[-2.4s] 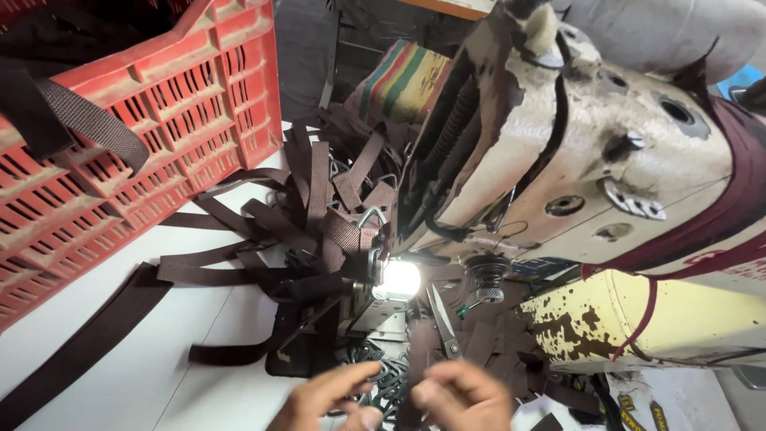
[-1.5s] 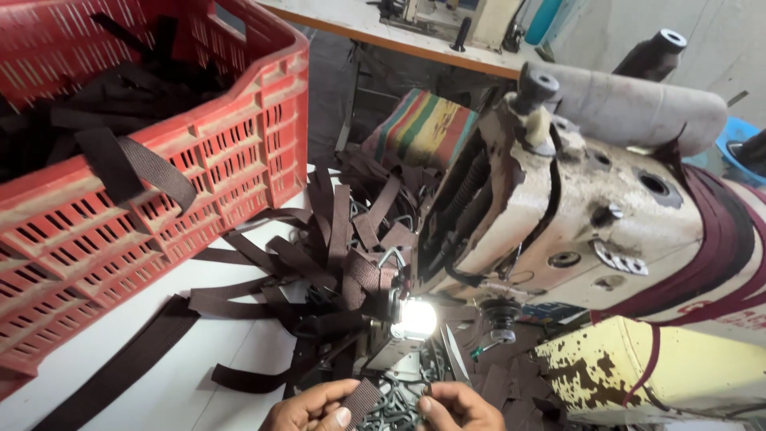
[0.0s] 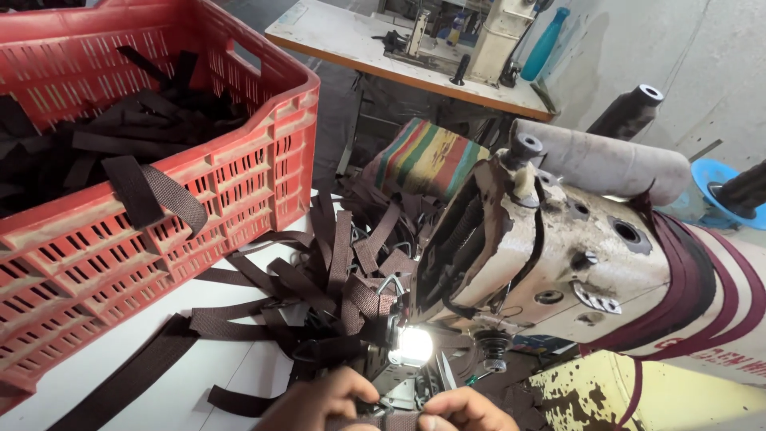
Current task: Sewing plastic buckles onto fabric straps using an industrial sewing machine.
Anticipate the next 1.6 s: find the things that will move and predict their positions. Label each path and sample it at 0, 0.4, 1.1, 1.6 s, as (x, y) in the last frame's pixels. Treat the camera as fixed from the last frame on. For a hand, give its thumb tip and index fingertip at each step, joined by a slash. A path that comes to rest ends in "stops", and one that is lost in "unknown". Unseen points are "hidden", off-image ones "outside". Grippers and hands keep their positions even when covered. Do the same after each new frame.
short brown webbing strap: (395, 421) (372, 403) (391, 413) (389, 384)
left hand: (353, 426)/(369, 404) (361, 384)/(368, 364) (388, 409)/(391, 391) (380, 366)/(378, 344)
right hand: (424, 425)/(428, 415) outside (400, 412)/(400, 414) (396, 392)/(387, 406)

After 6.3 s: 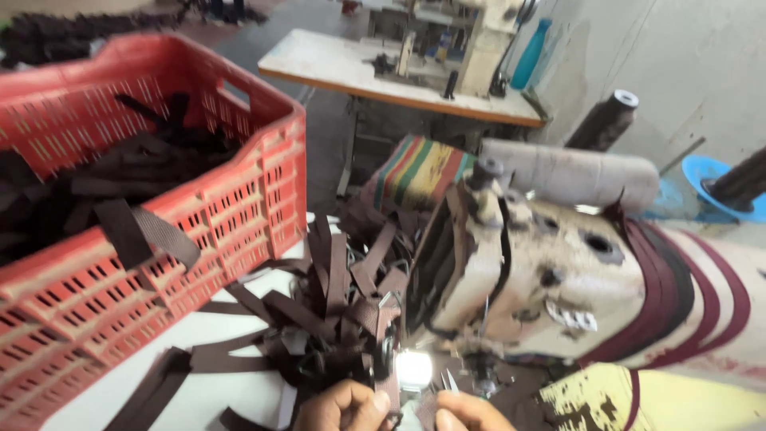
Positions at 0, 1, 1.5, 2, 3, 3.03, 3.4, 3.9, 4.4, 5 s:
short brown webbing strap: (387, 395) (381, 384) (385, 389) (379, 386) (383, 367) (383, 366) (384, 359) hidden hidden (363, 320)
grey triangular buckle: (391, 419) (383, 421) (380, 425) (380, 406) (362, 410) (361, 410) (404, 363) (398, 352) (390, 332) (380, 308)
long brown webbing strap: (425, 413) (407, 395) (398, 395) (404, 393) (408, 371) (408, 370) (359, 305) (360, 304) (346, 334) (353, 347)
left hand: (381, 406)/(376, 419) (378, 403)/(378, 414) (376, 395)/(378, 386) (366, 378)/(370, 368) (367, 345)/(384, 327) (367, 346)/(386, 327) (368, 382)/(367, 348) (366, 363)/(357, 320) (369, 414)/(344, 370) (385, 394)/(369, 354)
right hand: (443, 422)/(443, 406) (408, 387)/(408, 384) (408, 399)/(420, 370) (379, 418)/outside (381, 382)/(362, 397) (381, 382)/(362, 396) (409, 383)/(413, 367) (410, 362)/(416, 357) (404, 388)/(399, 395) (391, 390)/(385, 391)

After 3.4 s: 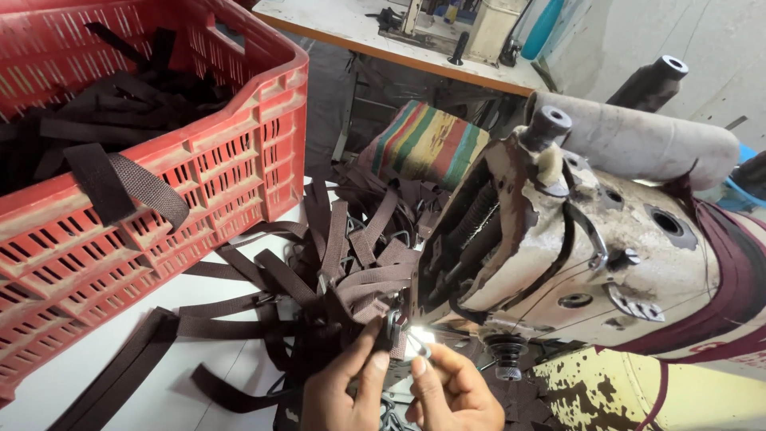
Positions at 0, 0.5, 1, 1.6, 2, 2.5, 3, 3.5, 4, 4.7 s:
short brown webbing strap: (399, 342) hidden hidden (377, 300) stops
grey triangular buckle: (416, 347) (411, 336) (403, 314) (394, 288) (395, 279) stops
long brown webbing strap: (373, 284) (374, 282) (356, 313) (363, 327) (354, 306) stops
short brown webbing strap: hidden hidden hidden hidden hidden hidden (371, 415) (365, 430) (366, 409) outside
grey triangular buckle: hidden hidden hidden hidden hidden hidden hidden outside (405, 422) outside
left hand: (381, 365)/(381, 329) (380, 345)/(372, 299) (376, 398)/(352, 350) (395, 378)/(382, 335) (336, 411)/(325, 379) (318, 370)/(311, 369) outside/(375, 427) outside/(357, 423) outside/(357, 396) (377, 429)/(385, 402)
right hand: (420, 368)/(425, 352) (422, 346)/(428, 341) (415, 373)/(408, 380) (400, 374)/(393, 374) (482, 387)/(479, 387) (476, 373)/(475, 365) unknown

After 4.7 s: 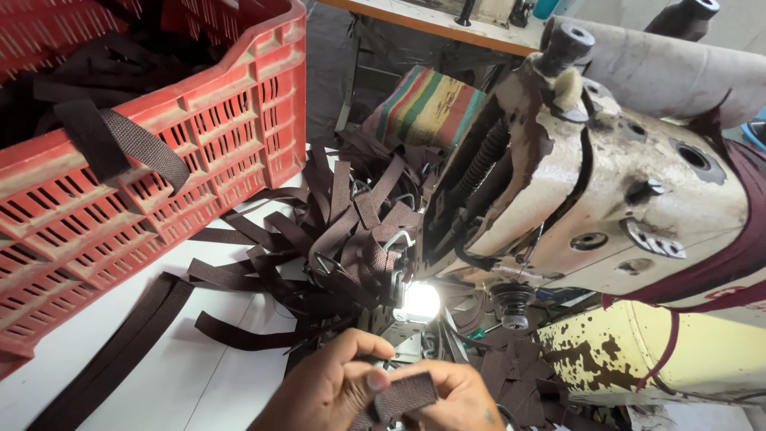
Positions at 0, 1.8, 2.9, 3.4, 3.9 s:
short brown webbing strap: (403, 396) (398, 343) (392, 326) stops
grey triangular buckle: (383, 389) hidden (390, 355) (390, 355) (389, 361)
long brown webbing strap: (117, 341) (117, 341) (161, 299) (461, 358) (424, 337)
left hand: (383, 386)/(391, 360) (386, 330)/(382, 302) (165, 327)/(155, 318) (373, 365)/(361, 343) (384, 336)/(386, 353)
right hand: (408, 393)/(393, 379) (402, 357)/(397, 376) unknown

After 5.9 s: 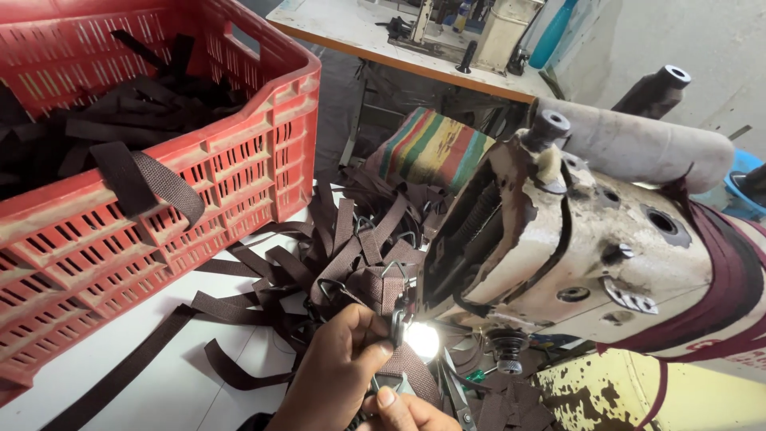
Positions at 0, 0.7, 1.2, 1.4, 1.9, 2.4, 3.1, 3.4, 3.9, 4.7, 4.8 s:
short brown webbing strap: (393, 365) hidden hidden hidden hidden hidden hidden (379, 307) (376, 288) stops
grey triangular buckle: (389, 384) (372, 383) (368, 383) (404, 348) (412, 332) (412, 331) (405, 305) (402, 295) (400, 274) stops
long brown webbing strap: (415, 374) (430, 347) (430, 350) (427, 338) (361, 290) (371, 292) (350, 328) (364, 342) (348, 317) stops
short brown webbing strap: hidden hidden hidden hidden hidden hidden hidden hidden hidden outside (382, 420)
left hand: (385, 351)/(393, 340) (390, 317)/(398, 305) (392, 318)/(412, 310) (382, 330)/(396, 301) (388, 344)/(389, 309) (369, 323)/(382, 309) (379, 393)/(381, 357) (394, 395)/(395, 361) (348, 410)/(349, 393) outside outside/(383, 413)
right hand: (390, 397)/(370, 404) (394, 359)/(373, 369) (393, 359)/(373, 371) (403, 363)/(399, 375) (428, 339)/(428, 336) (427, 337)/(427, 336) (419, 370)/(416, 376) (399, 380)/(391, 387) (480, 381)/(476, 382) (434, 427)/(424, 416) (424, 385)/(416, 375)

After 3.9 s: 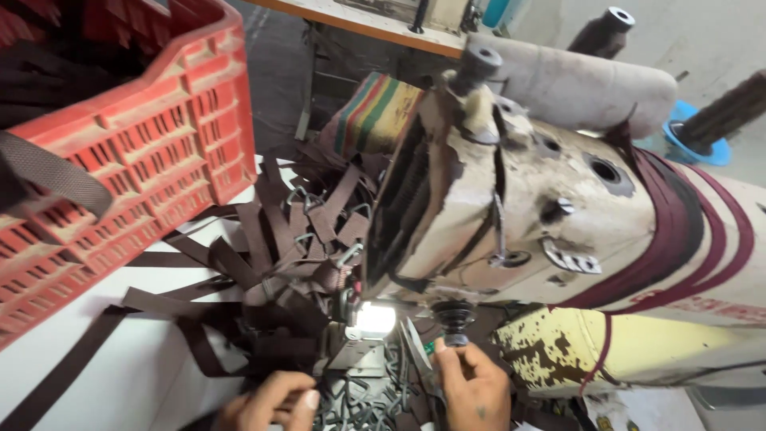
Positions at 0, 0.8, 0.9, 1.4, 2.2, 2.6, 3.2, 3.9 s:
short brown webbing strap: hidden (370, 429) (343, 405) (323, 403) outside (365, 419) (326, 405) (354, 407)
grey triangular buckle: hidden hidden hidden (377, 360) (350, 414) (345, 424) outside hidden
left hand: (305, 401)/(305, 384) outside/(373, 417) (329, 427)/(342, 399) (306, 429)/(317, 388) outside/(342, 422) outside/(333, 428) (321, 388)/(325, 367) (341, 408)/(348, 388)
right hand: (439, 356)/(435, 357) (393, 408)/(383, 398) (382, 367)/(374, 358) (382, 357)/(378, 354) (372, 413)/(363, 394) (406, 388)/(366, 388) outside (365, 401)/(370, 405)

